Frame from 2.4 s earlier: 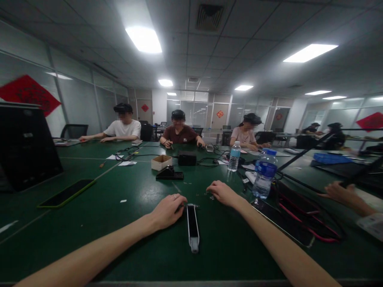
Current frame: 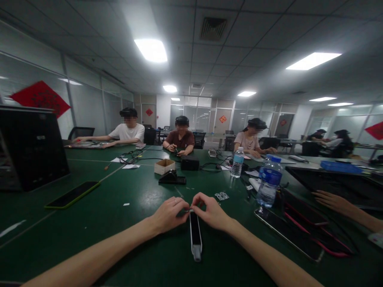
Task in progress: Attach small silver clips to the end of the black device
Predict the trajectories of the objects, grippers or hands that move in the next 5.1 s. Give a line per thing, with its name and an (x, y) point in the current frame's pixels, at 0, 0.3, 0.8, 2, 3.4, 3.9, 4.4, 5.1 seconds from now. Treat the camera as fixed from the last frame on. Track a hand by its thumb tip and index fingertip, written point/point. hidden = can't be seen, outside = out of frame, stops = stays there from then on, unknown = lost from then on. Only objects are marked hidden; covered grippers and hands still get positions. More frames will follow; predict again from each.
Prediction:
small silver clip: (191, 210) (183, 211) (186, 211) hidden hidden hidden hidden hidden
right hand: (195, 207)/(194, 206) (205, 209)/(204, 210) (203, 214)/(202, 213) (203, 214)/(201, 214) (204, 203)/(202, 203) (208, 200)/(206, 198) (219, 196)/(215, 196) (218, 200)/(217, 202)

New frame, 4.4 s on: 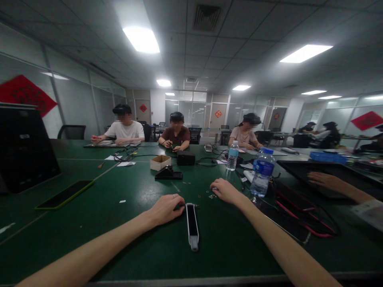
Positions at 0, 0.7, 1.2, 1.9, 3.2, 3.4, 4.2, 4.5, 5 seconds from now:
left hand: (182, 208)/(183, 206) (182, 209)/(183, 206) (181, 208)/(183, 206) (154, 171)/(149, 162) (181, 210)/(182, 206) (181, 210)/(182, 207) (180, 207)/(181, 208) stops
right hand: (214, 189)/(211, 190) (214, 194)/(213, 195) (214, 194)/(215, 195) (215, 193)/(216, 196) (205, 204)/(206, 204) (199, 205)/(200, 204) (201, 206)/(198, 206) (199, 207)/(198, 206) (198, 209)/(197, 206)

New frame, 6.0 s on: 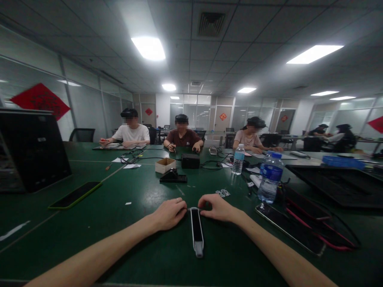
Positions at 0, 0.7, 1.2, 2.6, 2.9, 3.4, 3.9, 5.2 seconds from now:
right hand: (201, 214)/(199, 209) (201, 211)/(199, 208) (213, 197)/(209, 195) (217, 196)/(215, 196) (219, 199)/(216, 200) (221, 199)/(221, 202) (219, 199)/(221, 202) (194, 207)/(193, 207)

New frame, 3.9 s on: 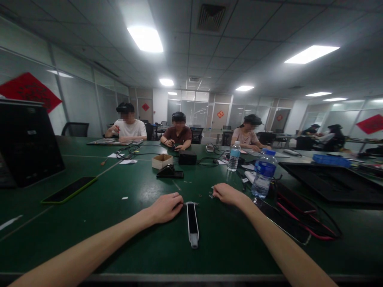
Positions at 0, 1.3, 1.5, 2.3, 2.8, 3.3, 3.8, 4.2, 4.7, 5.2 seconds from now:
right hand: (215, 194)/(216, 197) (190, 202)/(189, 202) (198, 199)/(197, 199) (200, 206)/(199, 207) (207, 196)/(205, 197) (214, 191)/(211, 192) (213, 192)/(212, 194) stops

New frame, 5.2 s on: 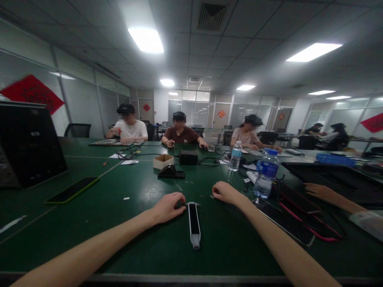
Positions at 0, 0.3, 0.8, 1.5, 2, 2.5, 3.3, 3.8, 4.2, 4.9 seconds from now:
right hand: (214, 194)/(214, 196) (214, 194)/(214, 195) (214, 191)/(212, 190) (189, 201)/(192, 202) (203, 200)/(201, 202) (201, 205)/(200, 206) stops

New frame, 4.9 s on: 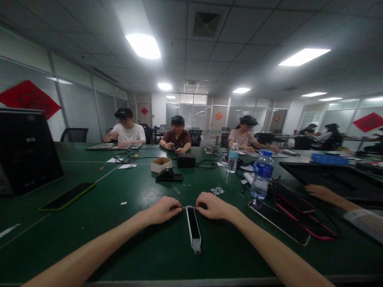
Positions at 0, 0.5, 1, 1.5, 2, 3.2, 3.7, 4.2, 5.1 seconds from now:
right hand: (198, 210)/(198, 211) (198, 210)/(198, 211) (198, 210)/(200, 211) (199, 209)/(200, 210) (221, 195)/(220, 196) (202, 204)/(199, 204) (201, 210)/(196, 209) (200, 212)/(197, 209) (197, 213)/(194, 208)

